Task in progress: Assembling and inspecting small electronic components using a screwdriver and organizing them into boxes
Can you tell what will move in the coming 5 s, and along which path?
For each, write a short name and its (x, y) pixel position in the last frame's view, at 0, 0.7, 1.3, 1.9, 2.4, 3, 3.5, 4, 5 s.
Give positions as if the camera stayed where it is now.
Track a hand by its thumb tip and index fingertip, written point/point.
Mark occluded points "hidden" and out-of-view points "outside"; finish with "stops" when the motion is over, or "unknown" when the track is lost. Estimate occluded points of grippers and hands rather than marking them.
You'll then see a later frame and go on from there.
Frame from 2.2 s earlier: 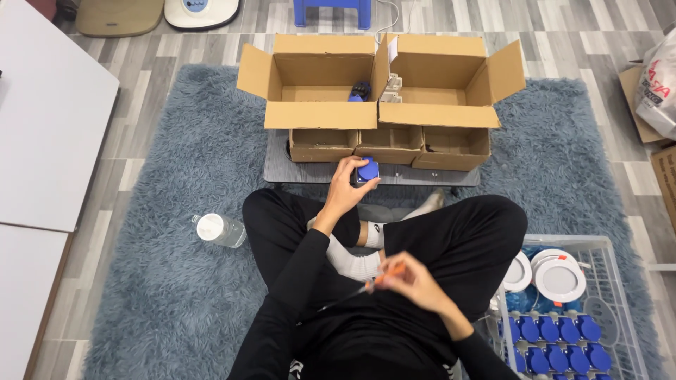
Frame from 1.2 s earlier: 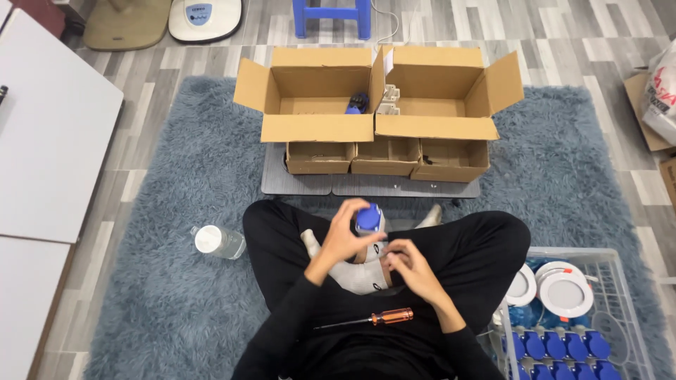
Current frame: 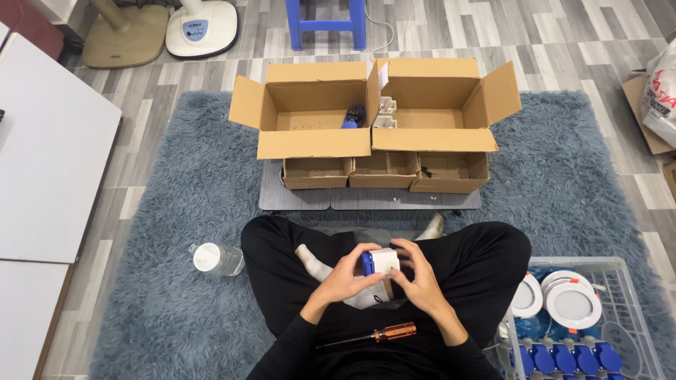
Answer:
left hand: (380, 278)/(380, 249) (378, 276)/(379, 247) (374, 267)/(376, 246) (375, 265)/(374, 242) (376, 264)/(373, 238) (377, 265)/(374, 243) (381, 271)/(376, 245) (380, 277)/(374, 249) (377, 276)/(373, 246)

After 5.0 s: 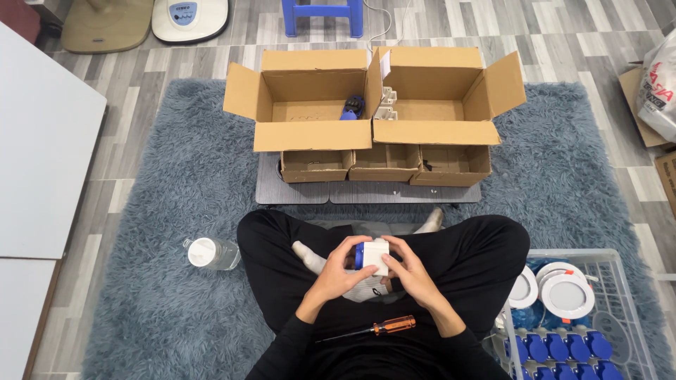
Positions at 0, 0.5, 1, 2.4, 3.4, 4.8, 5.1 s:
white socket box with blue lid: (372, 256) (370, 255) (372, 257) (370, 257) (366, 257) (379, 261) (398, 270)
left hand: (376, 269)/(371, 239) (371, 264)/(370, 244) (378, 278)/(372, 243) (367, 265)/(365, 240) (370, 269)/(366, 241) (380, 282)/(374, 248) (396, 288)/(394, 251)
right hand: (384, 256)/(381, 236) (379, 268)/(378, 237) (383, 261)/(382, 235) (380, 264)/(379, 239) (382, 262)/(380, 241) (382, 277)/(395, 263) (401, 285)/(400, 253)

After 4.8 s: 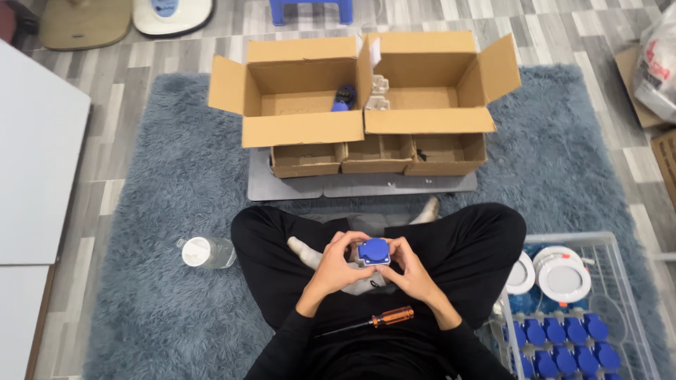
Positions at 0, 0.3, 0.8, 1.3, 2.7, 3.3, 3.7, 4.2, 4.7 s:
white socket box with blue lid: (373, 252) (402, 256) (643, 343) hidden hidden hidden hidden hidden hidden
blue and black socket insert: (340, 107) (340, 107) (340, 107) (340, 107) (340, 107) (343, 107) (322, 105) (331, 193) (342, 206)
left hand: (374, 273)/(367, 239) (391, 278)/(388, 242) (388, 225)/(393, 200) (293, 138)/(291, 119) (317, 131)/(313, 119) (340, 125)/(330, 111) (334, 126)/(328, 93) (351, 217)/(341, 196) (360, 226)/(352, 209)
right hand: (376, 268)/(389, 252) (395, 275)/(394, 243) (595, 368)/(620, 346) outside/(576, 364) (460, 228)/(477, 217) (463, 226)/(478, 216) (453, 183)/(454, 176) (406, 160)/(414, 167) (417, 181)/(427, 175)

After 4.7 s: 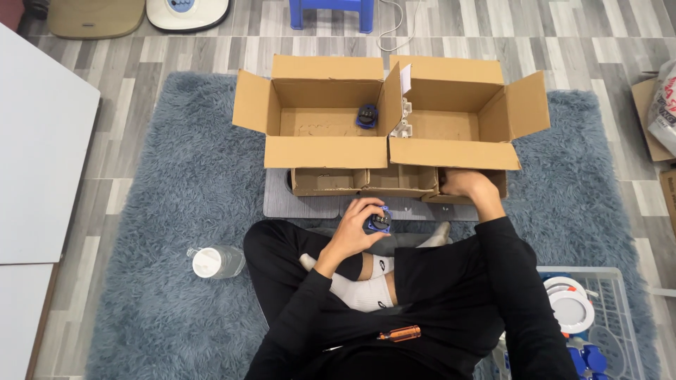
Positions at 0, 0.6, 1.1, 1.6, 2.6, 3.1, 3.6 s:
blue and black socket insert: (378, 221) (380, 210) (383, 207) (394, 201) stops
black rubber gasket: hidden (464, 175) (427, 203) (403, 212) (395, 212) (394, 207) (390, 208)
left hand: (388, 235)/(382, 218) (386, 224)/(380, 208) (390, 227)/(385, 204) (391, 224)/(399, 225) (384, 214)/(388, 215) stops
right hand: (444, 190)/(453, 184) (462, 180)/(463, 174) (437, 208)/(442, 197) (414, 216)/(416, 205) (404, 219)/(403, 215) (403, 216)/(401, 214) (400, 216)/(397, 214)

